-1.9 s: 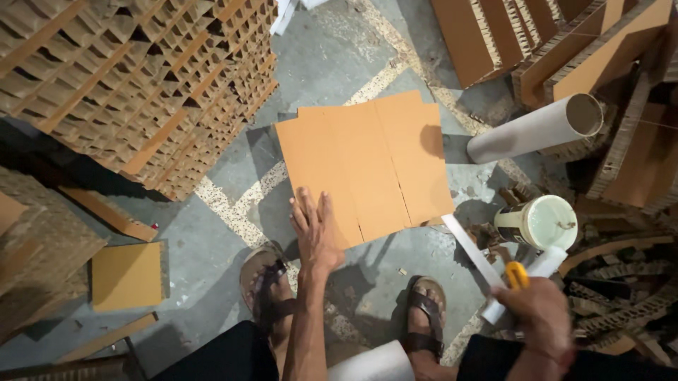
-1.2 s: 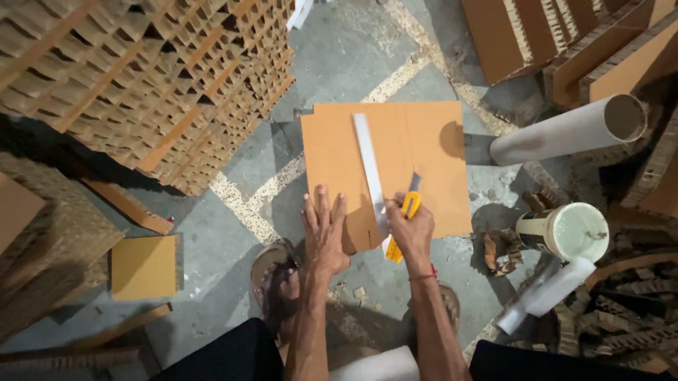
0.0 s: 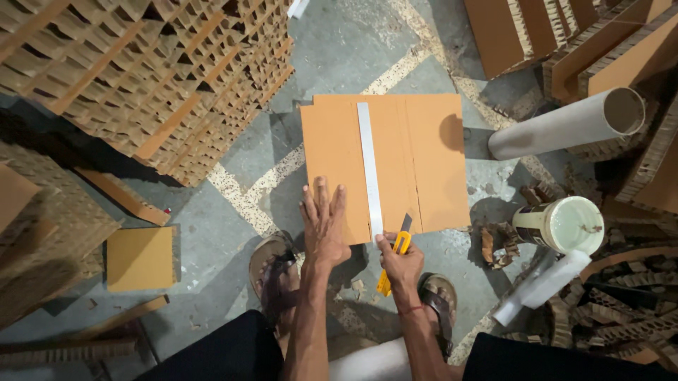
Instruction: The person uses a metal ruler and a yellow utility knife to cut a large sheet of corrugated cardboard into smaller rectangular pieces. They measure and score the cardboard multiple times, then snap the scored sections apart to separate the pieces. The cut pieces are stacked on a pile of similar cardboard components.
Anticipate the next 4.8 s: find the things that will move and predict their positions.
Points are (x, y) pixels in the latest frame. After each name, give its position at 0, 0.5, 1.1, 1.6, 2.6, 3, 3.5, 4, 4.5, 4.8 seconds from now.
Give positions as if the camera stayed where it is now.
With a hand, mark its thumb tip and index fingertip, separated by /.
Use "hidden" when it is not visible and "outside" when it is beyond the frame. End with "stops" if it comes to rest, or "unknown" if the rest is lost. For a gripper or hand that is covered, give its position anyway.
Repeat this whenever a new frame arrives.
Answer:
yellow utility knife: (396, 253) (395, 248) (396, 247) (395, 246) (395, 241) stops
left hand: (337, 242)/(340, 186) (336, 242)/(340, 186) (335, 242)/(340, 187) (371, 229)/(352, 170) (368, 225)/(363, 166) stops

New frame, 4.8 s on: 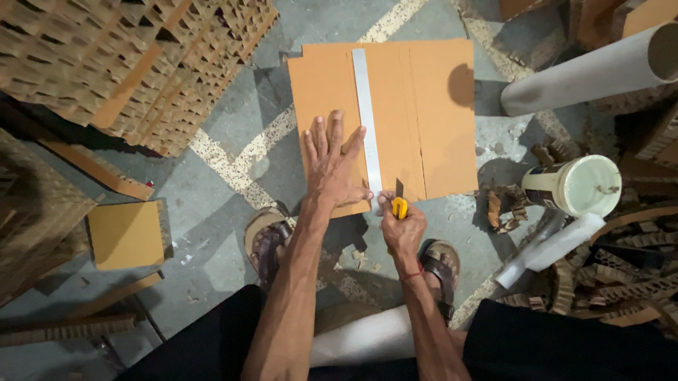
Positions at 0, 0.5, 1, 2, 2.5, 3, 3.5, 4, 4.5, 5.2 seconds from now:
yellow utility knife: (399, 210) (400, 205) (401, 204) (403, 202) (403, 205) (391, 102) (365, 67) (365, 75) (401, 131) (395, 219)
left hand: (368, 196)/(363, 127) (369, 194)/(363, 125) (376, 188)/(361, 123) (376, 188)/(361, 122) (379, 189)/(362, 124) (374, 185)/(369, 117) (382, 174)/(370, 114) (374, 165)/(369, 115) (378, 175)/(370, 114) (374, 186)/(366, 118)
right hand: (382, 197)/(383, 196) (384, 195)/(384, 194) (383, 193)/(384, 192) (384, 191)/(387, 191) (384, 194)/(388, 192) (385, 98)/(396, 75) (360, 68)/(360, 48) (360, 74)/(359, 57) (392, 122)/(404, 99) (383, 205)/(389, 209)

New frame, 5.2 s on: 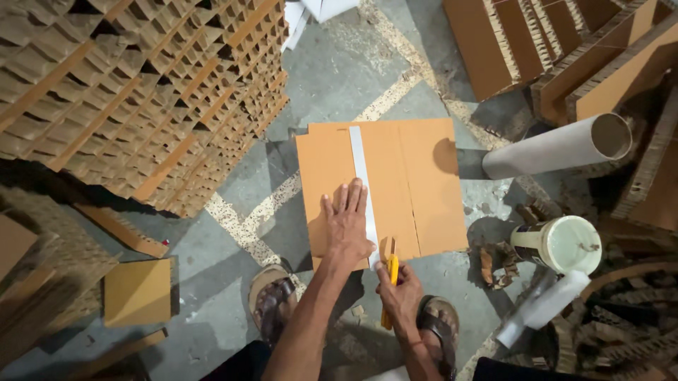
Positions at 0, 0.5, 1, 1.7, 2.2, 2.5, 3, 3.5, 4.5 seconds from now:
right hand: (379, 264)/(385, 268) (377, 266)/(382, 269) (376, 266)/(381, 269) (373, 268)/(378, 261) stops

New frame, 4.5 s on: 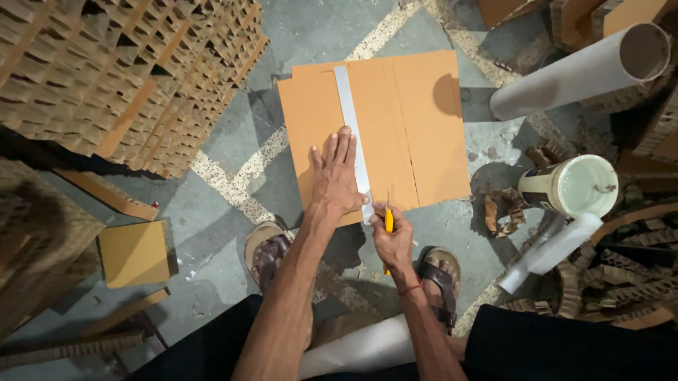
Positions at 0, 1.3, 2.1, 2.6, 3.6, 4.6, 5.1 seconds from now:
yellow utility knife: (389, 224) (389, 223) (390, 224) (388, 226) (403, 223) (363, 101) (362, 101)
left hand: (366, 201)/(350, 135) (366, 200)/(350, 135) (365, 201)/(351, 136) (366, 196)/(350, 136) (366, 194)/(349, 131) (364, 193)/(349, 120) (366, 192)/(349, 119)
right hand: (374, 218)/(374, 207) (373, 218)/(373, 207) (373, 217)/(373, 207) (372, 219)/(373, 209) (385, 214)/(395, 200) (360, 104)/(366, 86) (360, 101)/(364, 84)

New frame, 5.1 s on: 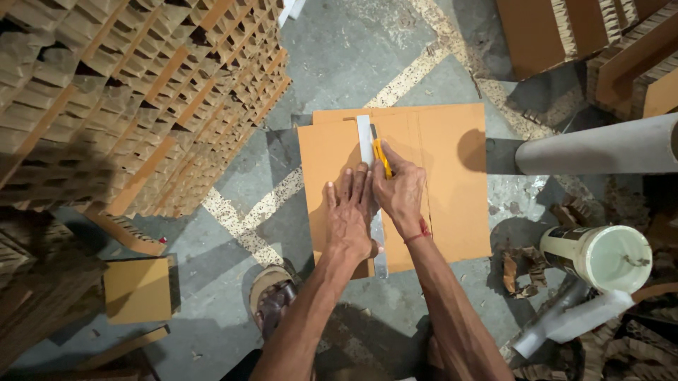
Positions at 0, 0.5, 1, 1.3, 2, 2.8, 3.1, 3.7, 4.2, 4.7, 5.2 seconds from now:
yellow utility knife: (381, 158) (412, 219) (398, 276) (403, 299) (400, 298) (399, 299) (399, 299) (397, 298) (399, 294) stops
left hand: (376, 249)/(366, 172) (379, 246)/(364, 171) (379, 262)/(364, 185) (380, 263)/(370, 185) (377, 261)/(366, 181) stops
right hand: (379, 158)/(385, 139) (411, 210)/(410, 199) (379, 284)/(390, 278) (384, 281)/(385, 285) stops

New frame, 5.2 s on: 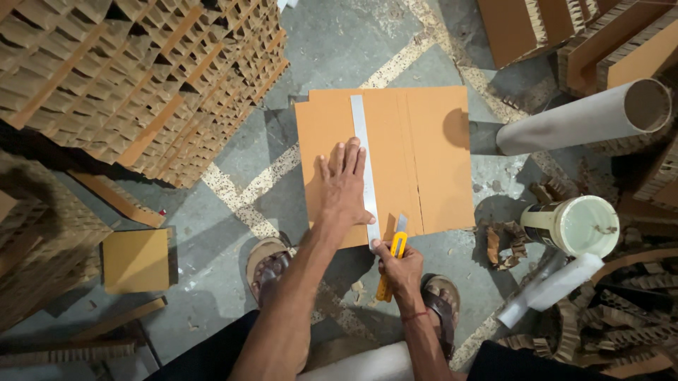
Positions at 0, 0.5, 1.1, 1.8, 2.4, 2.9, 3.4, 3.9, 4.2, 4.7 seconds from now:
yellow utility knife: (394, 255) (395, 257) (396, 259) (397, 256) (399, 255) (392, 145) (379, 117) (378, 118) (375, 111) (380, 133)
left hand: (371, 223)/(359, 148) (368, 206)/(359, 144) (365, 206)/(357, 130) (370, 207)/(357, 128) (370, 207)/(356, 129) (372, 202)/(358, 130) (376, 198)/(365, 126) (376, 198)/(365, 126) (379, 197)/(361, 123) (375, 199)/(363, 131)
right hand: (376, 242)/(379, 248) (376, 242)/(379, 248) (377, 245)/(380, 251) (379, 244)/(381, 251) (380, 244)/(383, 250) (388, 153)/(395, 135) (375, 122)/(379, 106) (375, 122)/(376, 106) (372, 116)/(373, 101) (380, 139)/(377, 122)

